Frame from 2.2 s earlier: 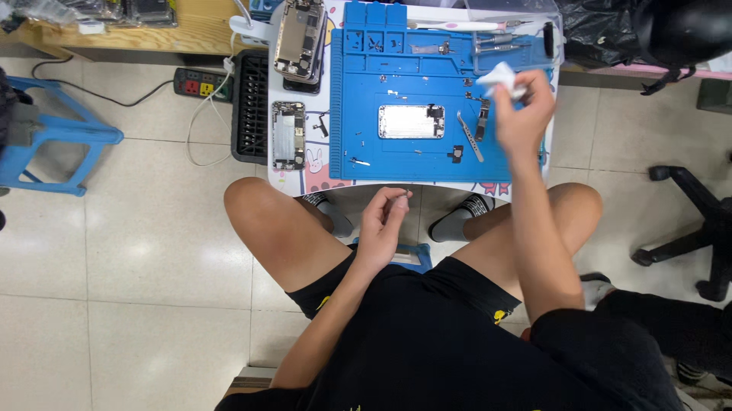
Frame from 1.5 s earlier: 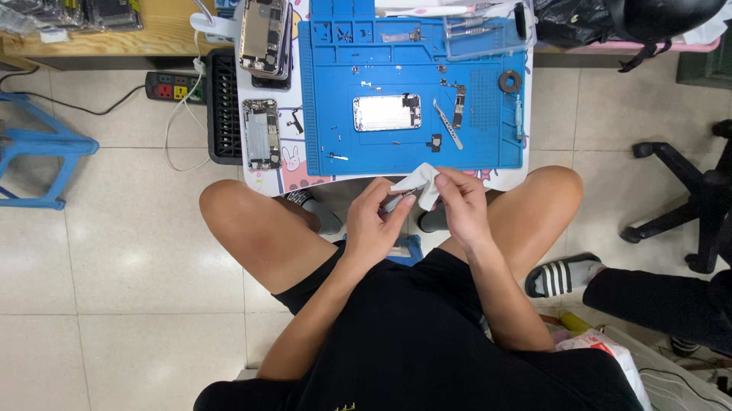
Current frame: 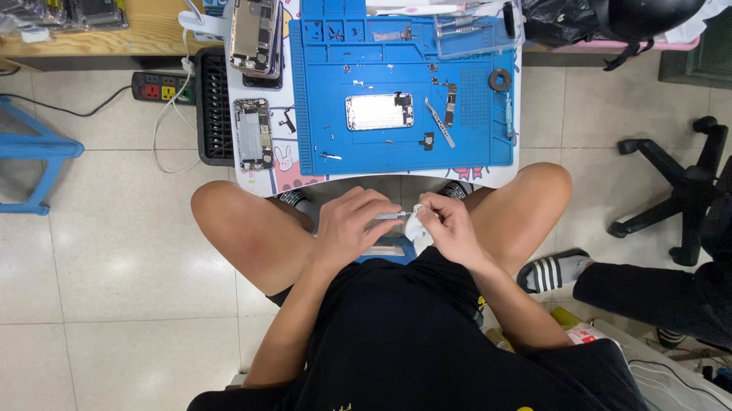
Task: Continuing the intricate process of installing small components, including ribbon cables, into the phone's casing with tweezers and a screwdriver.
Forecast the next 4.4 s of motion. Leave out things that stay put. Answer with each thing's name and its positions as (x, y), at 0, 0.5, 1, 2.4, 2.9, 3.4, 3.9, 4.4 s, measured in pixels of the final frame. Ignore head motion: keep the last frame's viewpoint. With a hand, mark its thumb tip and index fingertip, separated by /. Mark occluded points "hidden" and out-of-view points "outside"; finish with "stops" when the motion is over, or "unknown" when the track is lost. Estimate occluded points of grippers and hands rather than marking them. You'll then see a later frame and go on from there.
white tissue: (417, 225) (420, 228) (421, 229) (443, 134) (463, 50) stops
silver screwdriver: (389, 216) (388, 217) (392, 218) (375, 188) (351, 208) (389, 239) (500, 233) (469, 124)
left hand: (398, 215)/(401, 208) (401, 218)/(397, 209) (403, 219)/(398, 212) (382, 192)/(368, 180) (351, 213)/(347, 207) (387, 235)/(391, 236) (394, 253)/(395, 250) (372, 148)/(371, 149)
right hand: (420, 207)/(427, 226) (424, 208)/(433, 227) (427, 208)/(434, 228) (459, 137)/(454, 132) (498, 68)/(502, 51) (393, 244)/(389, 232) (491, 231)/(485, 218) (455, 122)/(454, 119)

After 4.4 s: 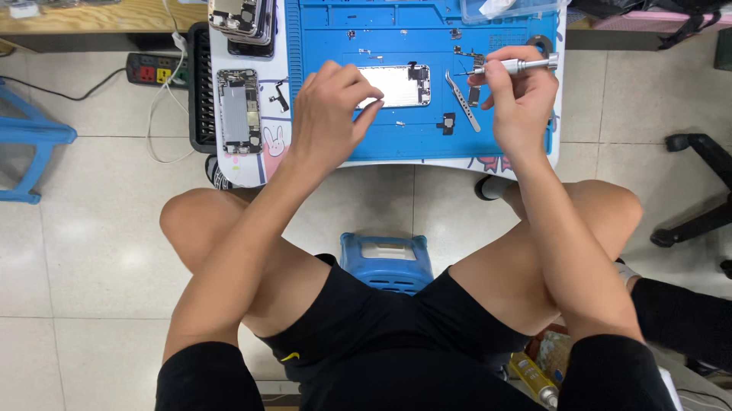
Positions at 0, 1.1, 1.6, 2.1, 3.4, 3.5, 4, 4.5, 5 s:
silver screwdriver: (512, 66) (500, 64) (456, 103) (450, 111) (516, 69) (517, 67) (537, 76) (550, 81) (535, 86)
silver phone casing: (391, 87) (402, 86) (408, 87) (407, 85) (399, 80) (399, 80) (410, 79) stops
left hand: (379, 100)/(377, 101) (391, 102)/(398, 74) (397, 104)/(410, 66) (397, 106)/(410, 65) (380, 60)/(378, 42) (398, 77)/(392, 55) (409, 99)/(416, 63) (401, 94)/(414, 81) (403, 99)/(420, 84)
right hand: (493, 63)/(490, 61) (485, 60)/(482, 59) (437, 100)/(441, 99) (431, 108)/(435, 112) (507, 60)/(504, 65) (508, 59)/(506, 62) (525, 68)/(522, 71) (540, 73)/(535, 75) (522, 78)/(520, 80)

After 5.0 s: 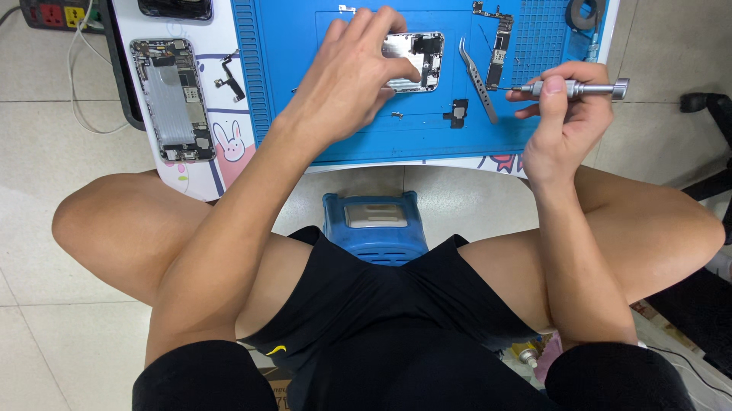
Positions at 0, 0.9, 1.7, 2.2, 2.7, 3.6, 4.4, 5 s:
silver screwdriver: (568, 88) (550, 96) (501, 78) (547, 64) (578, 61) (545, 2) (554, 3) (541, 5)
silver phone casing: (397, 62) (397, 63) (397, 63) (395, 50) (394, 17) (400, 66) (394, 70) (391, 71)
left hand: (387, 90)/(411, 73) (388, 88)/(416, 74) (389, 86)/(415, 37) (392, 50)/(397, 43) (392, 25)/(399, 12) (408, 43)/(418, 35) (380, 27)/(407, 12) (484, 309)/(476, 269)
right hand: (554, 77)/(548, 75) (534, 85)/(527, 83) (475, 72)/(477, 66) (528, 55)/(526, 47) (555, 49)/(553, 44) outside outside outside

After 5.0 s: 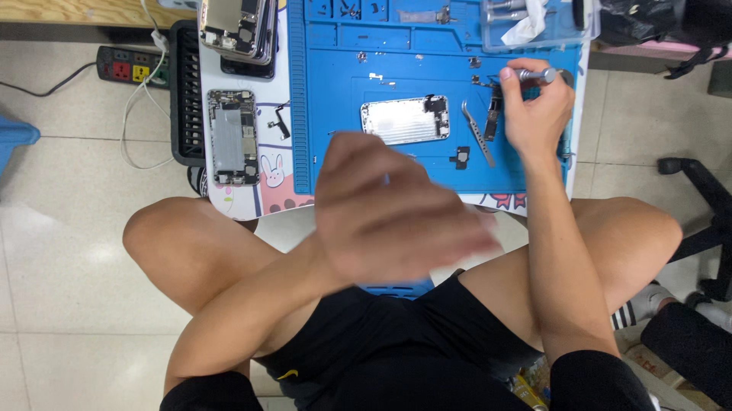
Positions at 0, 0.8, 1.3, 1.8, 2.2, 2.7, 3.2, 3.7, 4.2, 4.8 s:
silver screwdriver: (528, 75) (530, 75) (558, 78) (587, 82) (612, 84) (570, 114) (559, 115) stops
blue screwdriver: (567, 141) (567, 141) (567, 141) (567, 141) (568, 137) (570, 131) (572, 126) (585, 123) (535, 77) (530, 83)
left hand: (496, 241)/(490, 215) (453, 349)/outside unknown
right hand: (511, 68)/(511, 66) (514, 67)/(517, 69) (511, 72)/(516, 88) (517, 70)/(526, 93) (593, 65)/(580, 87) (559, 110)/(572, 111) (580, 120)/(583, 122) (588, 133)/(592, 132) (545, 77)/(543, 78) (523, 71)/(521, 73)

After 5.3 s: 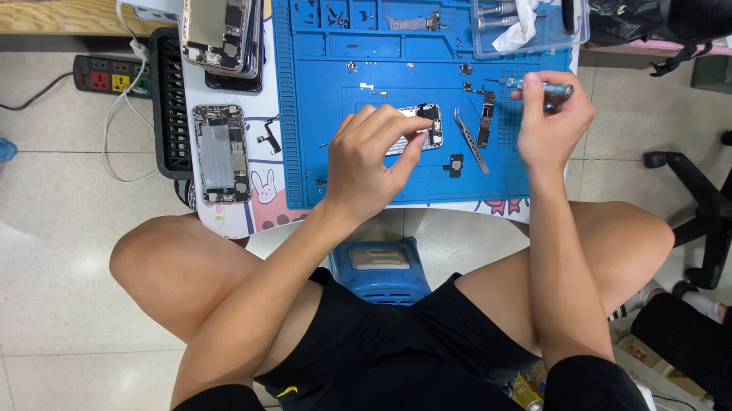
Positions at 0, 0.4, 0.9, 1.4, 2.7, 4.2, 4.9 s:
blue screwdriver: (538, 87) (519, 128) (495, 137) (530, 154) (498, 175) (472, 138) (467, 139)
left hand: (424, 134)/(428, 128) (446, 154)/(448, 129) (443, 153)/(446, 141) (444, 153)/(441, 152) (433, 157)/(435, 159) (419, 145)/(431, 133) (417, 151)/(430, 138)
right hand: (532, 75)/(527, 80) (544, 113)/(519, 123) (511, 124)/(490, 134) (502, 141)/(510, 140) (471, 161)/(468, 167) (456, 128)/(451, 138) (449, 131)/(447, 137)

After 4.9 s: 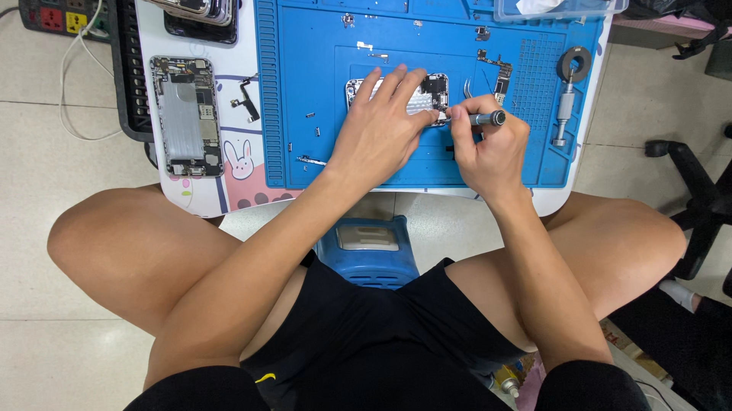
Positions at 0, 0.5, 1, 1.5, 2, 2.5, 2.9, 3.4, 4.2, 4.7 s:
blue screwdriver: (478, 119) (475, 118) (475, 114) (450, 122) (440, 125) (448, 124) (445, 125) stops
right hand: (458, 108)/(455, 114) (454, 108)/(456, 117) (441, 111)/(480, 86) (460, 95)/(461, 98) (455, 110)/(451, 99) (459, 110)/(455, 96) (453, 115)/(451, 101) (458, 113)/(450, 104) (450, 111)/(450, 97) (451, 118)/(447, 99)

